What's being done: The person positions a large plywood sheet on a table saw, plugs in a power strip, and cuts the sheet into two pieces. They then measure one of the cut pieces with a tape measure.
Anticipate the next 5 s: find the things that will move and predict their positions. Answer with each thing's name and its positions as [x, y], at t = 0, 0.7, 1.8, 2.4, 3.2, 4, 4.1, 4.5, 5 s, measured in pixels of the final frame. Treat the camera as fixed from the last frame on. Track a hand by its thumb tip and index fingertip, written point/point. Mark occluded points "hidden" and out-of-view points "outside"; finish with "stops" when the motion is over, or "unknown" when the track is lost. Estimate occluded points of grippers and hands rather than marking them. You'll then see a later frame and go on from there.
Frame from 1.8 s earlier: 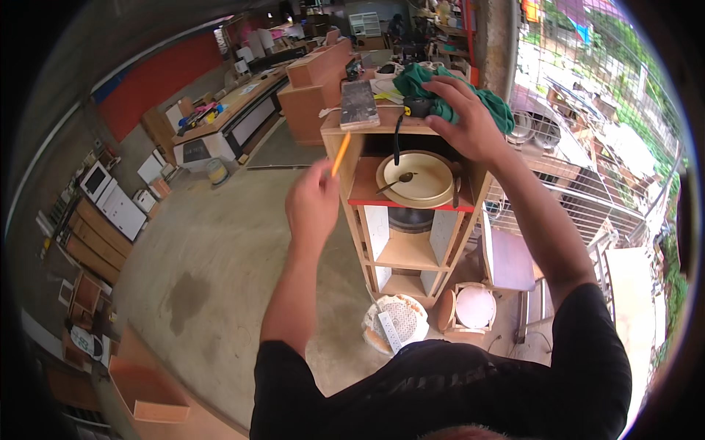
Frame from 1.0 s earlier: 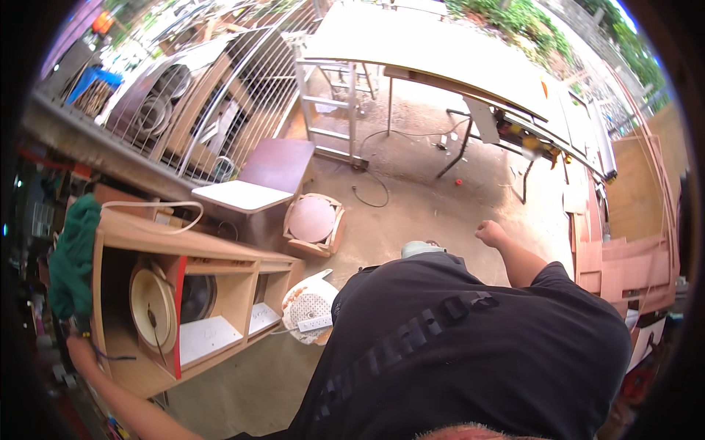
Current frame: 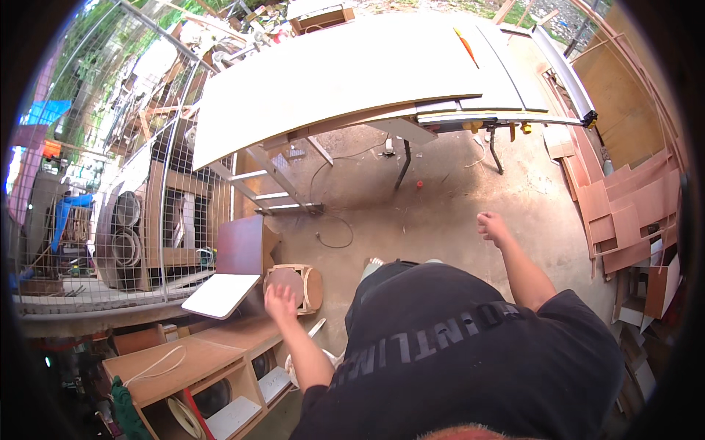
large plywood sheet: [336, 82] [340, 92] [328, 55] [393, 109] [403, 154] [439, 145] [426, 154] [466, 156] [461, 161]
left hand: [270, 286]/[270, 284] [255, 136]/[266, 137] [214, 94]/[221, 92] [205, 172]/[214, 164] [229, 235]/[236, 221] [281, 253]/[282, 233] [292, 250]/[292, 228] [337, 243]/[331, 222] [336, 263]/[343, 245]
right hand: [478, 218]/[477, 219] [412, 114]/[407, 123] [394, 35]/[395, 37] [429, 127]/[421, 126] [488, 202]/[480, 198] [545, 177]/[541, 176] [559, 179]/[554, 180] [577, 189]/[572, 188] [555, 217]/[541, 208]

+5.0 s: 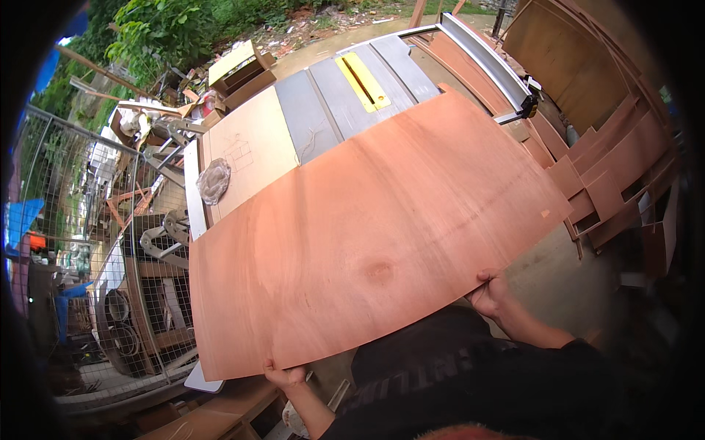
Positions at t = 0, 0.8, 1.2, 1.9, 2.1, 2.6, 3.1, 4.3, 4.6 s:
large plywood sheet: [363, 231] [347, 241] [357, 225] [383, 203] [391, 197] [394, 193] [399, 192] [385, 206] [380, 202]
left hand: [264, 358]/[270, 339] [297, 352]/[306, 329] [295, 354]/[306, 335] [312, 325]/[323, 304] [320, 320]/[332, 299] [329, 319]/[340, 299] unknown
right hand: [481, 273]/[465, 261] [373, 182]/[373, 171] [324, 168]/[332, 156] [374, 131]/[379, 117] [384, 126]/[386, 114] [387, 125]/[387, 115] [386, 128]/[386, 116] [475, 246]/[455, 256] [464, 253]/[450, 257]

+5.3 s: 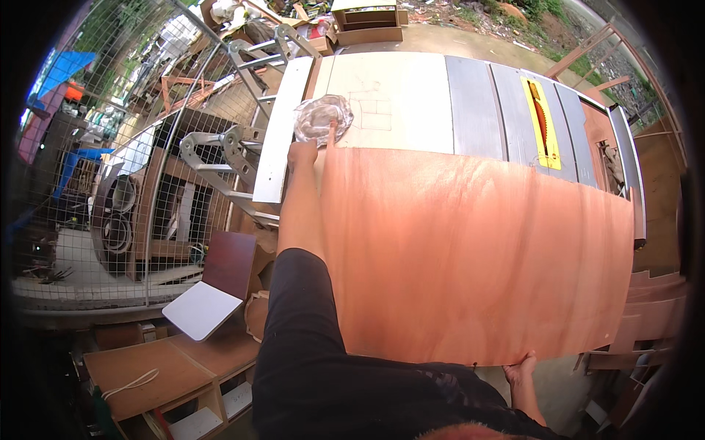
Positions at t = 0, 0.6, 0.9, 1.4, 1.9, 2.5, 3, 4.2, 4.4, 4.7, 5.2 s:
large plywood sheet: [479, 258] [469, 269] [471, 265] [497, 263] [509, 262] [512, 253] [505, 251] [483, 246] [486, 232] [489, 251] [484, 262]
crumpled pale cloth: [324, 119] [262, 68] [274, 136] hidden hidden hidden hidden hidden hidden hidden hidden
left hand: [313, 141]/[302, 148] [241, 89]/[235, 90] [252, 156]/[228, 149] [279, 344]/[295, 348] [359, 322]/[370, 314] [365, 316]/[375, 308] [371, 312]/[382, 305] [387, 324]/[375, 312] [370, 329]/[341, 321] [366, 314]/[377, 296] [362, 314]/[375, 294]
right hand: [532, 349]/[519, 340] [533, 353]/[520, 344] [530, 355]/[516, 346] [522, 348]/[509, 340] [515, 340]/[503, 334] [519, 333]/[505, 328] [521, 327]/[508, 323] [536, 320]/[523, 315] [536, 321]/[523, 316] [538, 322]/[525, 318] [540, 334]/[531, 323]

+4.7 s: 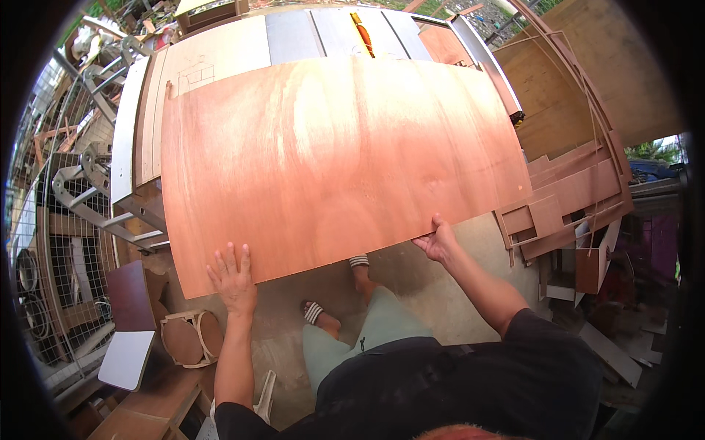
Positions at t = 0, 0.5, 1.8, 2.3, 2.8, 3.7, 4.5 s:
large plywood sheet: [342, 159] [339, 170] hidden hidden [367, 152] hidden [332, 191]
right hand: [437, 215]/[421, 218] [445, 224]/[429, 219] [325, 167]/[323, 154] [315, 145]/[314, 132] [291, 151]/[290, 134] [322, 127]/[318, 115] [445, 247]/[431, 217]

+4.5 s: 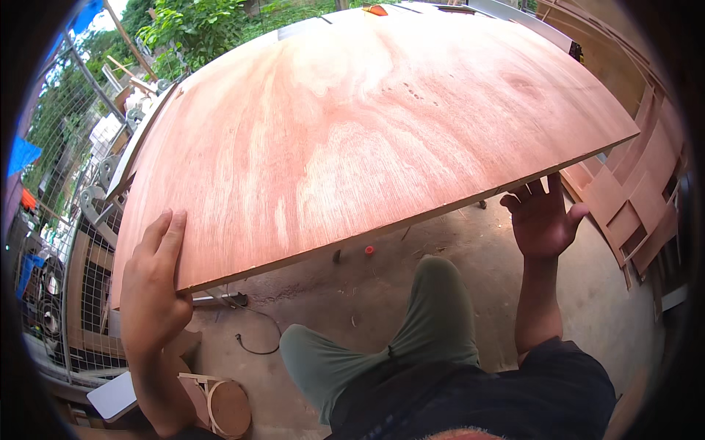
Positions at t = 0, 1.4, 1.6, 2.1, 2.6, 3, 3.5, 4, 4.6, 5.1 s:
large plywood sheet: [352, 126] [388, 84] [386, 91] [413, 86] [400, 54] [365, 42] [373, 72] [368, 105] stops
left hand: [168, 287]/[177, 216] [215, 314]/[184, 251] [164, 256]/[154, 269] [143, 252]/[161, 286] [152, 228]/[167, 266] [169, 190]/[172, 218] [242, 343]/[216, 347] outside outside outside
right hand: [590, 206]/[547, 153] [554, 174]/[515, 168] [552, 176]/[518, 172] [578, 164]/[536, 158] [566, 120]/[536, 121] [533, 84]/[508, 87] [512, 71]/[492, 88] [450, 156]/[449, 158] [312, 301]/[317, 292] [214, 344]/[213, 339]

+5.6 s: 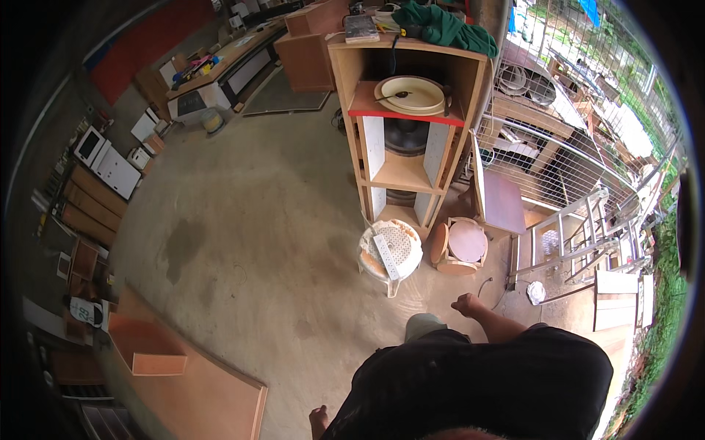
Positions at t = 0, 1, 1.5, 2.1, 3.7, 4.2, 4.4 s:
white power strip: [387, 256] [387, 256] [387, 256] [388, 255] [295, 26] hidden hidden
left hand: [325, 404]/[323, 408] [270, 327]/[270, 335] [214, 211]/[213, 217] [241, 197]/[241, 198] [325, 95]/[326, 96] [340, 23]/[340, 26] [355, 17]/[355, 20]
right hand: [456, 311]/[459, 307] [342, 212]/[348, 215] [332, 230]/[338, 234] [361, 254]/[376, 255] [266, 28]/[257, 9] unknown

